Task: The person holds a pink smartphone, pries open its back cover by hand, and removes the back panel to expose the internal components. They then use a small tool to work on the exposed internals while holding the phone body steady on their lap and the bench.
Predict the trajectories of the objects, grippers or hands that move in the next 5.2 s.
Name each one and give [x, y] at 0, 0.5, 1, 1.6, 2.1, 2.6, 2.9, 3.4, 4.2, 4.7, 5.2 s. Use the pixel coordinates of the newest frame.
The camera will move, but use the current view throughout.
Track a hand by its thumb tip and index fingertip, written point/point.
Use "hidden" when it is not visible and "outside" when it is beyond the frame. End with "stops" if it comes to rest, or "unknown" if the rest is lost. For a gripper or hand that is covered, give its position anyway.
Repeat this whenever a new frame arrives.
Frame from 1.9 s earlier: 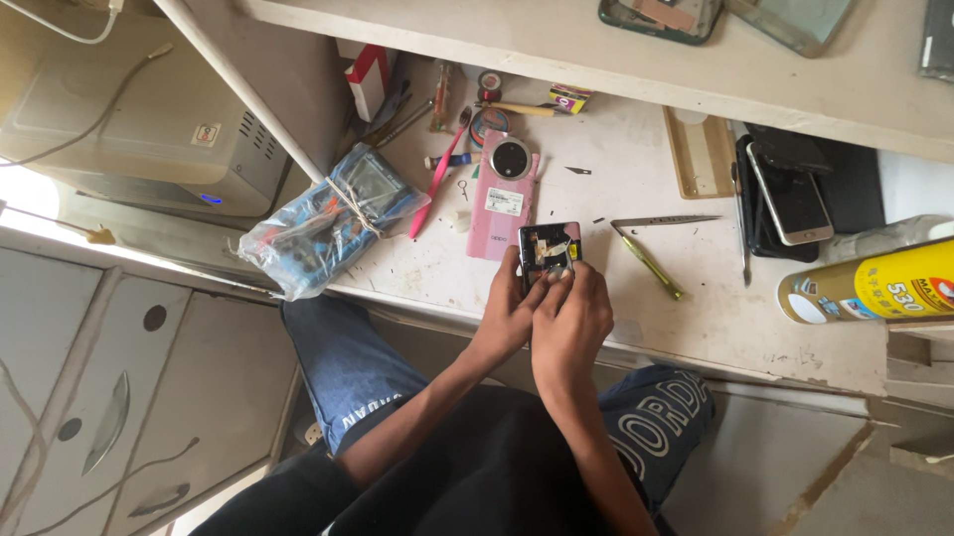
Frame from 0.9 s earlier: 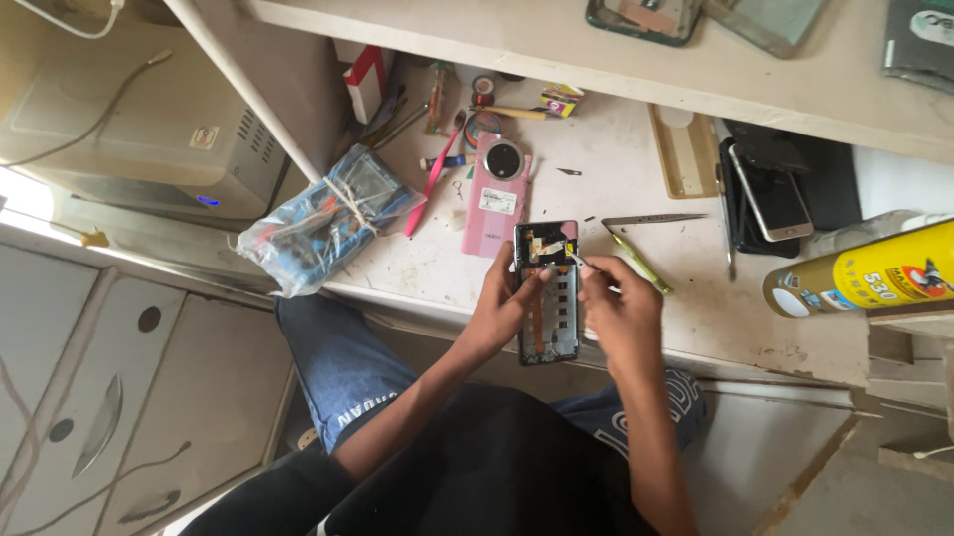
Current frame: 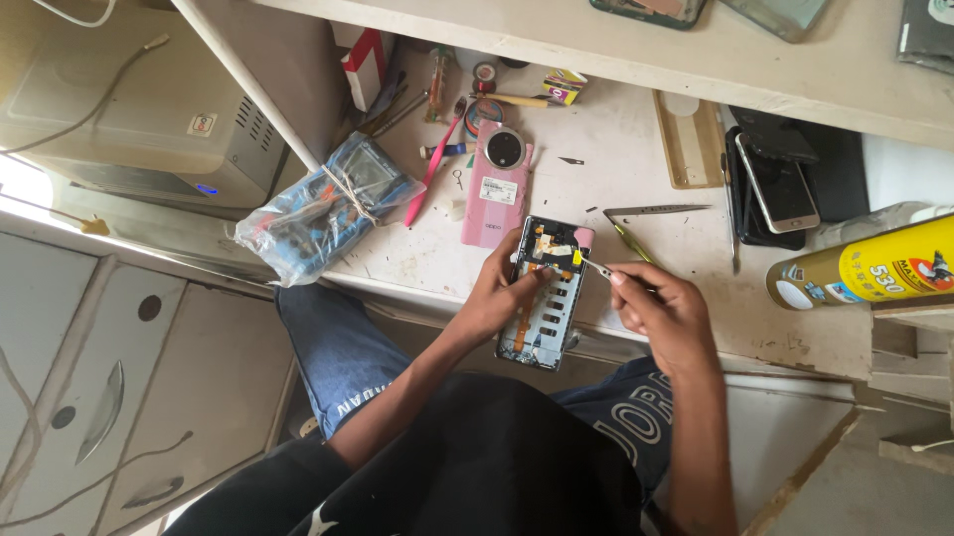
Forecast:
silver metal tweezers: [614, 275] [597, 284] [593, 278] [596, 276] [595, 277] [595, 278] [600, 281] [595, 272] [595, 269] [603, 282] [587, 297]
right hand: [619, 283]/[607, 272] [606, 292]/[594, 272] [592, 282]/[586, 267] [594, 280]/[588, 263] [589, 280]/[586, 263] [592, 276]/[589, 262] [590, 272]/[595, 255] [591, 270]/[588, 257] [606, 269]/[596, 264] [599, 284]/[600, 271] [594, 309]/[590, 294]

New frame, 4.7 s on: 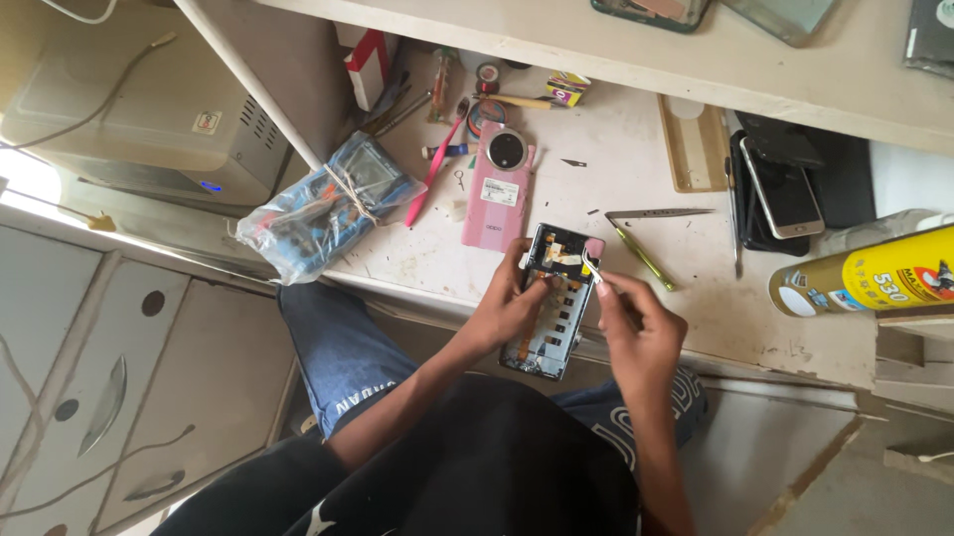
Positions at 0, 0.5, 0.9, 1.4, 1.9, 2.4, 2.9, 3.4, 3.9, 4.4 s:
opened smartphone body: [552, 302] [543, 288] [550, 283] stops
silver metal tweezers: [605, 286] [588, 301] [635, 292] [614, 265] stops
left hand: [556, 275]/[545, 242] [542, 259]/[536, 235] [530, 273]/[534, 233] [537, 280]/[546, 238] [552, 278]/[550, 243] [554, 287]/[553, 239] [543, 276]/[540, 235] [539, 269]/[541, 242] stops
right hand: [601, 287]/[602, 275] [596, 313]/[592, 297] [641, 315]/[642, 282] [608, 312]/[619, 281] [574, 309]/[585, 284] [574, 274]/[584, 267] [577, 315]/[599, 273] [569, 323]/[586, 287] stops

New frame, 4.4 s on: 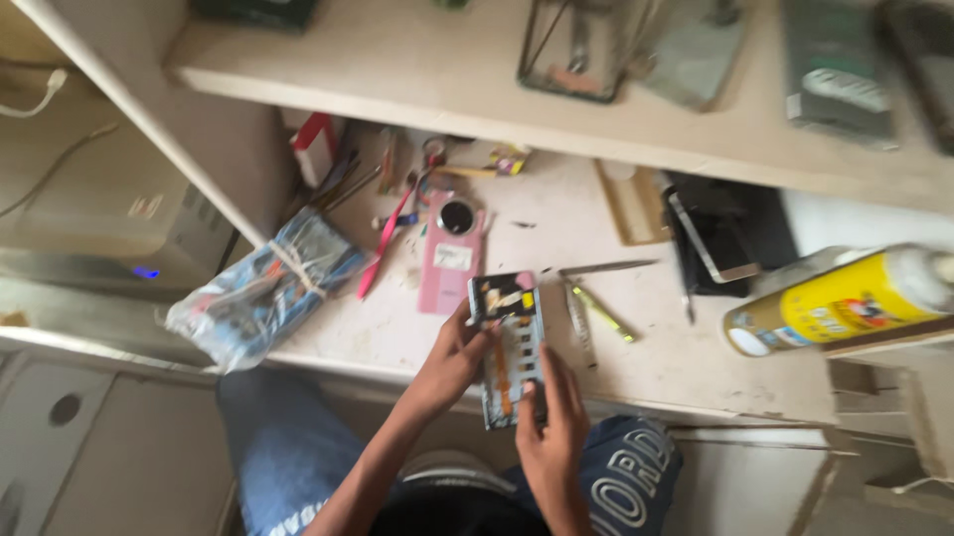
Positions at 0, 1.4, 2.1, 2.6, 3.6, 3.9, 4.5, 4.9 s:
green precision screwdriver: [601, 310] [588, 316] [565, 296] [557, 297] [547, 296] [550, 291] [557, 292] [552, 284]
left hand: [495, 329]/[494, 301] [514, 328]/[502, 289] [500, 318]/[499, 295] stops
right hand: [530, 385]/[545, 350] [609, 308]/[615, 283] [585, 295]/[589, 273] [579, 291]/[581, 272] [544, 301]/[557, 286] [541, 291]/[555, 280] [545, 291]/[563, 284] [539, 281]/[556, 271]

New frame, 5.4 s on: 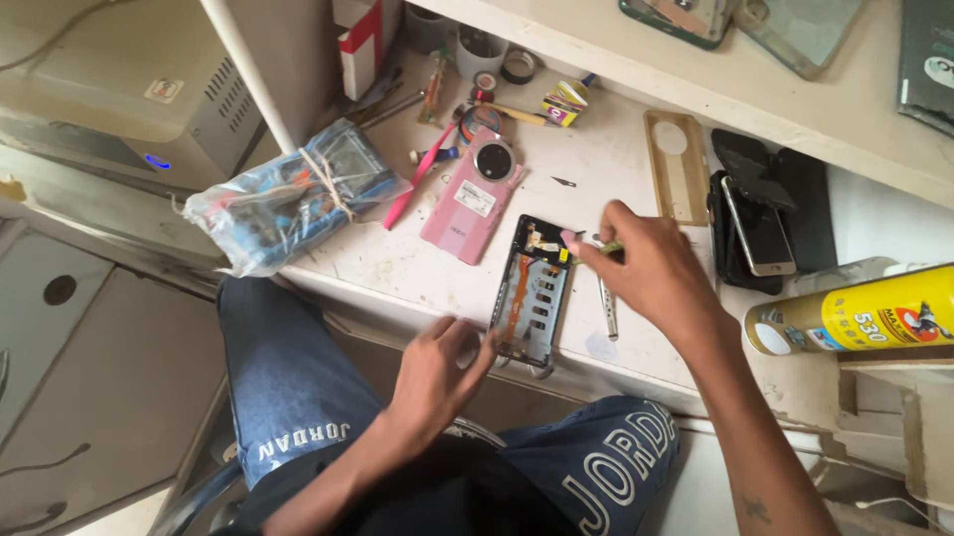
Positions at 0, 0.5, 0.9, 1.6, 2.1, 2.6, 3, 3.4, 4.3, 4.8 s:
green precision screwdriver: [608, 247] [595, 249] [598, 247] [584, 237] [583, 243] [573, 241] [558, 246] [558, 250] [546, 235] [539, 238]
left hand: [496, 339]/[473, 346] [499, 344]/[515, 361] [499, 342]/[518, 356] [501, 345]/[518, 358] [500, 346]/[516, 359] [500, 346]/[515, 361] [491, 344]/[511, 358] [480, 335]/[487, 358] stops
right hand: [584, 244]/[609, 237] [592, 243]/[599, 236] [587, 242]/[603, 240] [584, 230]/[595, 219] [584, 242]/[591, 229] [575, 242]/[576, 236] [564, 246]/[560, 235] [557, 251]/[551, 239] [551, 245]/[553, 230] [544, 244]/[541, 231]

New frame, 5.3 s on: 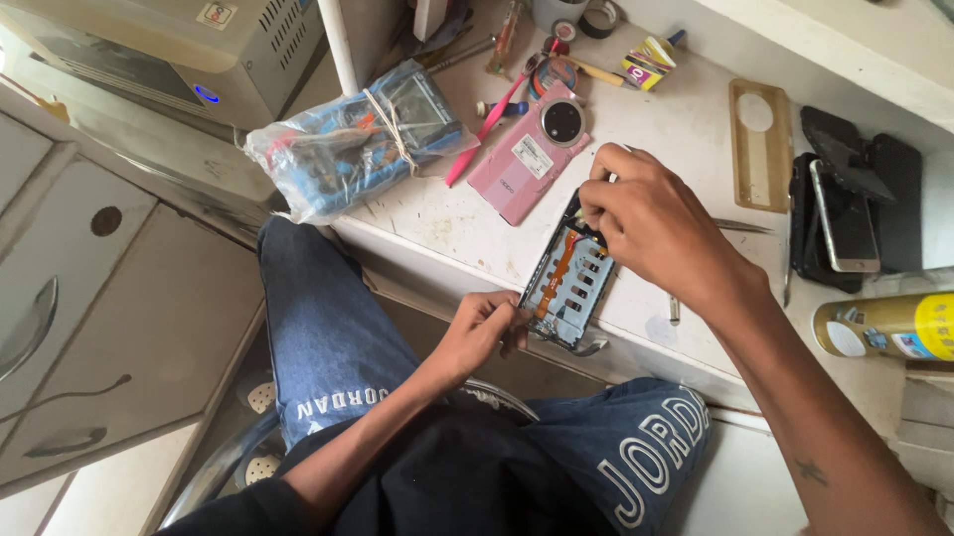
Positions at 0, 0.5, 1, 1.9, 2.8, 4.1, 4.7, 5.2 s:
green precision screwdriver: [605, 186] [594, 210] [593, 211] [589, 207] [586, 211] [622, 184] stops
right hand: [596, 214]/[592, 210] [590, 187]/[606, 185] [591, 194]/[614, 193] [591, 208]/[587, 184] [597, 203]/[605, 194] [633, 180]/[639, 170] stops

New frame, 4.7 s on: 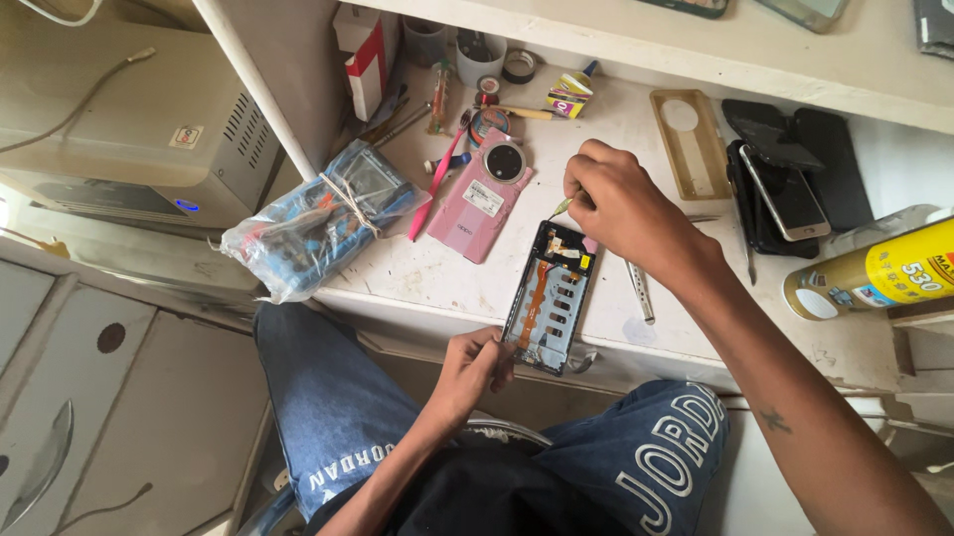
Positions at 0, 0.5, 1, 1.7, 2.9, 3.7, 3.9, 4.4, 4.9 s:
green precision screwdriver: [568, 203] [565, 204] [565, 206] [551, 205] [548, 201] [563, 214] [566, 210] [575, 204] [563, 215]
right hand: [576, 202]/[579, 196] [573, 201]/[579, 196] [571, 203]/[578, 201] [559, 203]/[560, 200] [548, 194]/[542, 174] [563, 199]/[586, 204] [570, 205]/[565, 199] [561, 201]/[573, 196] [565, 200]/[579, 202]

